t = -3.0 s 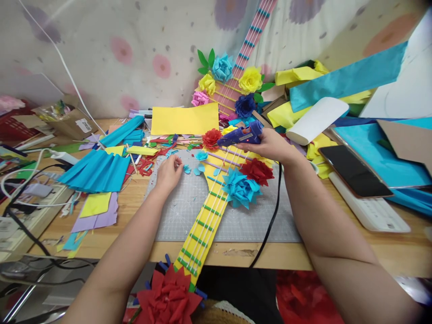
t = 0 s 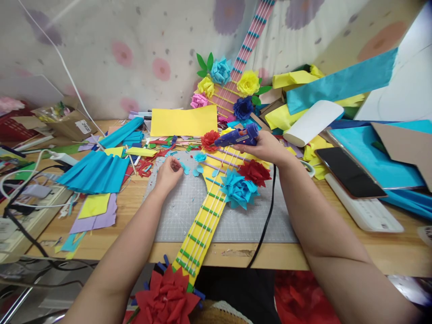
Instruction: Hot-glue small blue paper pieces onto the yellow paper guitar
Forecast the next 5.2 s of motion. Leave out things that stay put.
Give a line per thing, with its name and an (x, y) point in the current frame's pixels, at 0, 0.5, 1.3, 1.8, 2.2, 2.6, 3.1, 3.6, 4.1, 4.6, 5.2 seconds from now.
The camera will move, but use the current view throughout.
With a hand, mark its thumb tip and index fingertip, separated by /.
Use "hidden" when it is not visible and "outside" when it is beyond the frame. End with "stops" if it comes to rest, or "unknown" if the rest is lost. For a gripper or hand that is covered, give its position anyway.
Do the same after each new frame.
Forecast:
blue hot glue gun: (240, 137) (239, 137) (238, 137) (238, 137) (238, 137) (237, 137) (238, 137) (232, 144) (218, 157) stops
small blue paper piece: hidden hidden hidden hidden hidden hidden (179, 170) (184, 168) (195, 170) stops
left hand: (181, 169)/(179, 165) (183, 170)/(184, 168) (180, 163)/(178, 166) (179, 161)/(178, 173) (173, 168)/(173, 165) (180, 174)/(183, 170) (181, 173)/(178, 173) (184, 166)/(183, 169) (197, 166)/(194, 170) stops
right hand: (232, 148)/(236, 147) (232, 149)/(237, 147) (231, 149)/(235, 147) (231, 149)/(235, 147) (231, 149)/(234, 146) (231, 150)/(234, 147) (231, 149)/(235, 147) (226, 156)/(227, 151) (217, 168)/(219, 163) stops

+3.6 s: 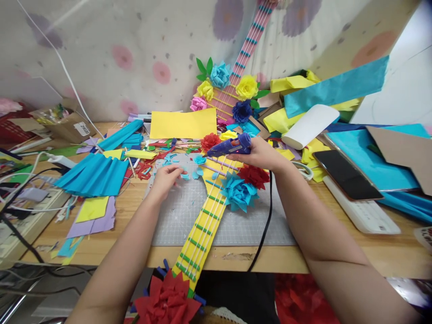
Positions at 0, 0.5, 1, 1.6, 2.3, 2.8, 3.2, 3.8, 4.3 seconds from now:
blue hot glue gun: (232, 147) (218, 160) (218, 160) (218, 160) (233, 147) (245, 136) (248, 134) (251, 129) (252, 130)
small blue paper piece: (184, 171) (195, 173) (195, 173) (196, 173) (195, 173) (194, 175) (197, 172) (198, 168) (198, 165)
left hand: (184, 168)/(183, 172) (197, 169)/(194, 173) (196, 169)/(191, 170) (198, 170)/(192, 172) (196, 171)/(192, 172) (193, 170)/(186, 169) (195, 169)/(193, 170) (197, 167)/(195, 168) (197, 165)/(193, 166)
right hand: (226, 159)/(227, 154) (217, 171)/(219, 166) stops

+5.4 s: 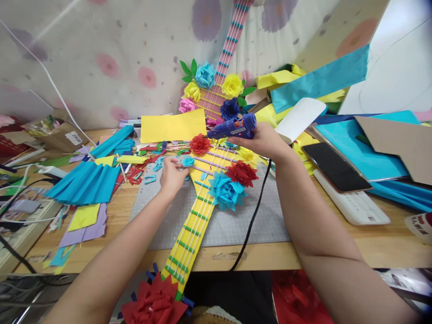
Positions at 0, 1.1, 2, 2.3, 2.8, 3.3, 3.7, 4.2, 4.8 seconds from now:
blue hot glue gun: (234, 128) (235, 129) (225, 139) (222, 141) (208, 157) (206, 160) (206, 159) (207, 157) (231, 127)
left hand: (189, 169)/(176, 163) (185, 166)/(171, 162) (186, 175)/(183, 172) (180, 170)/(179, 171) (182, 173)/(180, 175) (185, 174)/(182, 176) (186, 174)/(184, 176) (188, 174)/(185, 176) (187, 173)/(178, 175)
right hand: (227, 141)/(231, 137) (227, 141)/(231, 139) (218, 150)/(223, 147) (216, 153)/(221, 149) (204, 168)/(207, 162) (202, 170)/(208, 164) (203, 169)/(207, 164) (203, 166)/(207, 162) (222, 140)/(229, 139)

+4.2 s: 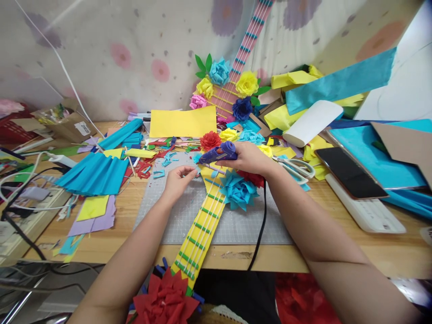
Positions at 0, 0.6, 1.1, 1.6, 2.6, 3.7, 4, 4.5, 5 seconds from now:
blue hot glue gun: (220, 154) (249, 125) (252, 121) (255, 118) (263, 114) (263, 113) (257, 116) stops
small blue paper piece: (198, 169) (196, 171) (197, 169) (199, 166) (203, 159) hidden hidden hidden hidden
left hand: (200, 171)/(195, 172) (199, 169)/(189, 171) (201, 175)/(193, 170) (198, 168)/(198, 169) (203, 162)/(201, 167) (204, 160)/(198, 137) (200, 163)/(195, 141) (201, 163)/(197, 141) (204, 159)/(201, 138)
right hand: (216, 164)/(220, 160) (239, 137)/(244, 137) (243, 134)/(246, 130) (246, 132)/(247, 132) (252, 126)/(255, 131) (252, 127)/(254, 129) (247, 131)/(251, 132) stops

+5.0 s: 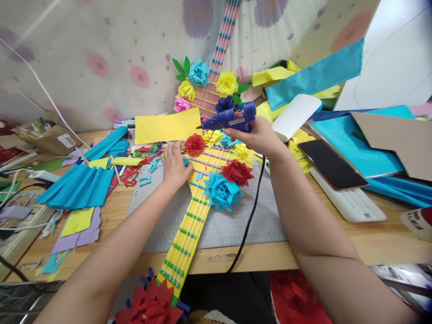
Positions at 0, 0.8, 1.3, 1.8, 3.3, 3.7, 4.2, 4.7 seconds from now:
blue hot glue gun: (232, 118) (227, 125) (228, 128) (225, 134) (223, 137) stops
left hand: (188, 163)/(183, 143) (185, 169)/(173, 149) (167, 167)/(160, 154) (147, 163)/(148, 162) (171, 178)/(171, 177) (165, 173)/(164, 172) (166, 182)/(167, 176) (163, 173)/(165, 174)
right hand: (222, 133)/(228, 133) (219, 137)/(227, 138) (220, 140)/(225, 135) (218, 146)/(223, 142) (215, 150)/(222, 146) (217, 147)/(224, 144) (215, 148)/(221, 144) (215, 149)/(220, 144)

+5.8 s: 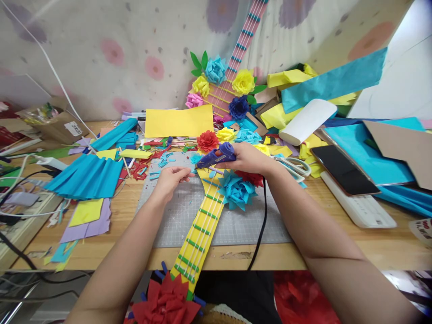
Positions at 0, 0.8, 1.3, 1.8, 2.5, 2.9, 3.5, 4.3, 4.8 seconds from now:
blue hot glue gun: (219, 156) (219, 155) (218, 156) (231, 145) (241, 136) (255, 124) (265, 117) stops
small blue paper piece: (192, 171) (193, 170) (193, 171) (192, 170) (190, 169) (193, 168) (196, 164) (198, 163) hidden
left hand: (193, 168)/(190, 173) (196, 170)/(192, 175) (195, 169)/(191, 174) (195, 170)/(190, 173) (193, 169)/(185, 169) (196, 171)/(189, 171) (194, 169)/(193, 172) (197, 167)/(196, 172) (197, 164)/(194, 159)
right hand: (216, 167)/(216, 161) (216, 166)/(216, 160) (216, 167)/(217, 161) (227, 156)/(229, 153) (233, 148)/(233, 142) (247, 137)/(250, 135) (255, 131)/(256, 129) (257, 129)/(256, 124) (256, 129)/(257, 125)

